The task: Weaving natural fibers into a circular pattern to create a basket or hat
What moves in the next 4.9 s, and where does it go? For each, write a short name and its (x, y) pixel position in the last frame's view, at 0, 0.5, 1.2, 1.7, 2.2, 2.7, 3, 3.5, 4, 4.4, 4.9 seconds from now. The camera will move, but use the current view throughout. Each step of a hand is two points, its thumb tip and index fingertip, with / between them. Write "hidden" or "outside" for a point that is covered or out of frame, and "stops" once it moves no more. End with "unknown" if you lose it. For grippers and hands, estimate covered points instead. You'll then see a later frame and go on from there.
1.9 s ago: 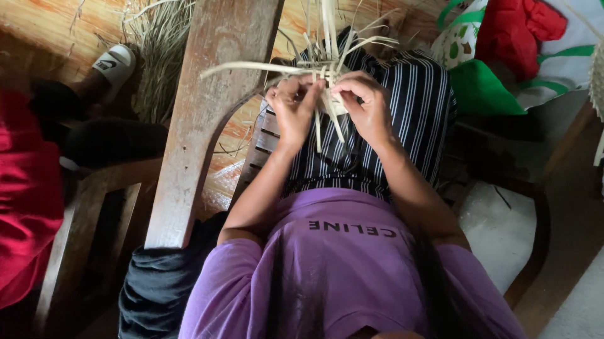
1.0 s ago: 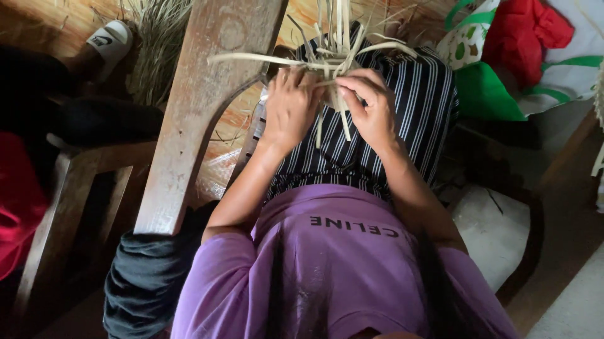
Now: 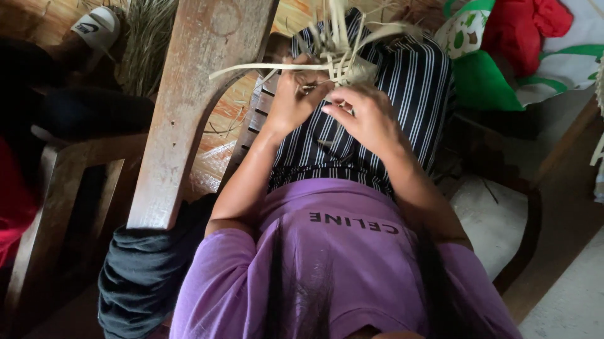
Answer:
small unfinished woven straw basket: (340, 68) (342, 67) (338, 69) (335, 74) (331, 73) (330, 78) (330, 79) (338, 83) (343, 82) (340, 85) (340, 94)
left hand: (330, 84)/(329, 92) (330, 90)/(341, 83) (334, 90)/(339, 85) (326, 91)/(328, 94) (319, 80)/(316, 98) (323, 83)/(327, 91) (322, 83)/(328, 85) (333, 94)/(337, 93) (339, 95)/(338, 99) (341, 92)/(335, 99) (336, 95)/(328, 104)
right hand: (326, 107)/(332, 101) (337, 94)/(336, 93) (338, 86)/(335, 85) (342, 76)/(342, 80) (349, 80)/(346, 67) (332, 81)/(332, 77) (329, 80)/(326, 76) (343, 79)/(340, 80) (352, 84)/(352, 80) (344, 82)/(349, 81) (340, 85)/(342, 84)

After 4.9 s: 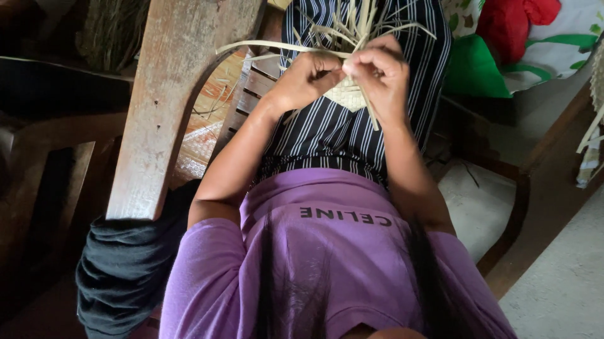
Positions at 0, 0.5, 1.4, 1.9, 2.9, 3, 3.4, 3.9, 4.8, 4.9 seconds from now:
small unfinished woven straw basket: (347, 75) (350, 76) (353, 84) (352, 76) (349, 73) (348, 73) (357, 70) (338, 64) (332, 66) (332, 67)
left hand: (343, 76)/(334, 86) (345, 74)/(337, 87) (352, 90)/(347, 100) (350, 83)/(346, 92) (345, 87)/(344, 87) (346, 85)/(345, 86) (360, 78)/(354, 84) (337, 68)/(329, 70) (334, 52)/(319, 30) (328, 44)/(319, 25)
right hand: (348, 65)/(351, 64) (367, 81)/(358, 74) (349, 81)/(354, 75) (355, 86)/(354, 86) (353, 69)/(355, 64) (356, 71)/(358, 62) (365, 62)/(363, 63) (344, 82)/(336, 81) (345, 72)/(338, 59) (342, 74)/(335, 63)

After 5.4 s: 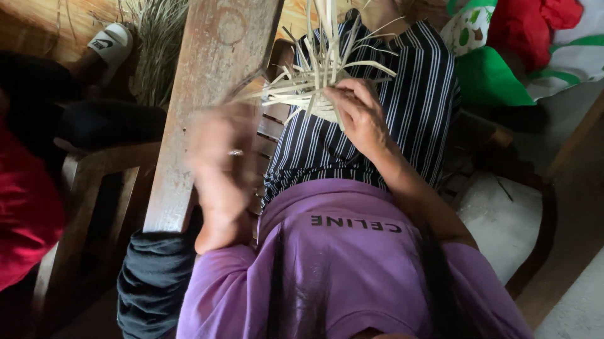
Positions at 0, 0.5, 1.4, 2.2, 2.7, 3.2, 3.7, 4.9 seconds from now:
small unfinished woven straw basket: (321, 92) (333, 93) (358, 80) (394, 12) (350, 59) (344, 50) outside (317, 42)
left hand: (254, 120)/(255, 99) (316, 98)/(316, 96) (352, 77)/(348, 77) (396, 16)/(393, 8) (341, 90)/(338, 83) (338, 53)/(330, 55) outside (309, 58)/(313, 58)
right hand: (334, 101)/(327, 89) (342, 106)/(349, 81) (389, 85)/(372, 85) (396, 47)/(379, 41) (393, 96)/(398, 74) (392, 78)/(393, 64) (411, 12)/outside (317, 68)/(315, 63)

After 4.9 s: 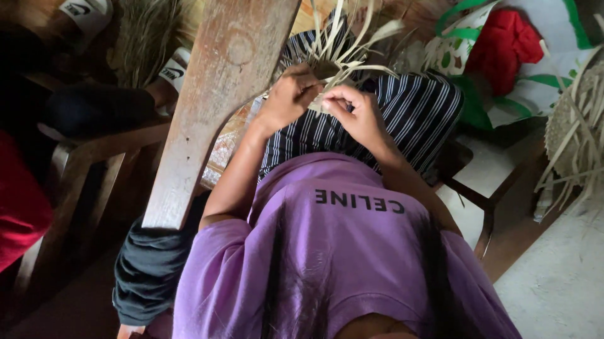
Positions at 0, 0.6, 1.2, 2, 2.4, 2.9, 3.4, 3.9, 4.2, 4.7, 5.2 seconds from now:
small unfinished woven straw basket: (327, 79) (329, 82) (330, 83) (327, 92) (326, 90) (329, 90) (330, 88) (329, 90) (330, 93) stops
left hand: (318, 91)/(321, 90) (316, 98)/(323, 91) (319, 99)/(325, 95) (315, 97)/(310, 107) (319, 102)/(313, 109) (318, 104)/(317, 105) (320, 101)/(317, 102) (324, 104)/(325, 101) (329, 111)/(327, 110) (327, 107)/(329, 110) (334, 114)/(329, 111)
right hand: (325, 103)/(324, 99) (329, 103)/(326, 97) (330, 90)/(328, 90) (347, 89)/(347, 86) (325, 106)/(320, 104) (326, 106)/(322, 105) (327, 108)/(319, 106) (329, 104)/(327, 101) (327, 99)/(327, 97) (325, 103)/(326, 100) (325, 94)/(324, 91)

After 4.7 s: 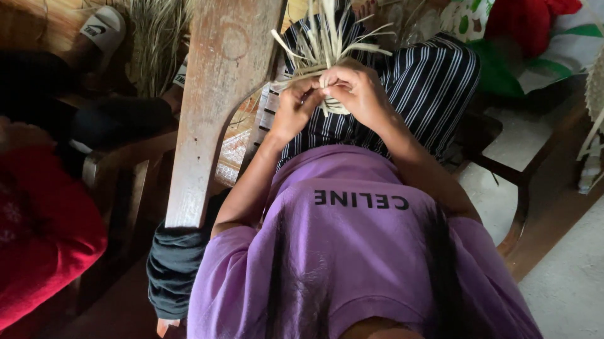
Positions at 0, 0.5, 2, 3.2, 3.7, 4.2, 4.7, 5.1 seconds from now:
small unfinished woven straw basket: (327, 81) (328, 83) (330, 81) (319, 84) (322, 85) (321, 84) (315, 84) (313, 87)
left hand: (326, 92)/(329, 95) (336, 98)/(330, 96) (334, 94)/(341, 88) (332, 57)/(329, 69) (327, 60)/(328, 70) (335, 68)/(309, 82) (319, 86)/(306, 84) (325, 109)/(329, 97)
right hand: (324, 88)/(325, 85) (324, 79)/(323, 76) (340, 73)/(337, 71) (329, 77)/(323, 76) (338, 67)/(339, 71) (336, 74)/(338, 76) (320, 87)/(322, 85) (327, 80)/(319, 83)

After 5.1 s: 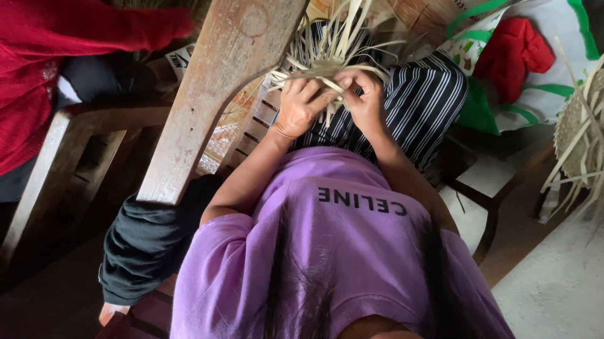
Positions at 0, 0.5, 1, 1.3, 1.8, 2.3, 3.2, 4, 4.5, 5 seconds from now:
small unfinished woven straw basket: (328, 79) (335, 85) (331, 82) (336, 83) (341, 89) (342, 90) (343, 84) (337, 78) (332, 79) (331, 83)
left hand: (337, 102)/(342, 92) (348, 70)/(323, 17) (194, 137)/(205, 117) (334, 82)/(322, 77) (337, 90)/(333, 83) (335, 102)/(335, 100) (339, 94)/(336, 96) (334, 99)/(336, 95) (326, 97)/(326, 94) (320, 96)/(319, 98)
right hand: (344, 75)/(335, 77) (343, 86)/(340, 90) (342, 89)/(342, 77) (343, 88)/(344, 82) (345, 93)/(349, 88) (324, 119)/(354, 79) (381, 106)/(379, 93) (340, 104)/(338, 96) (334, 93)/(336, 89) (338, 87)/(340, 86)

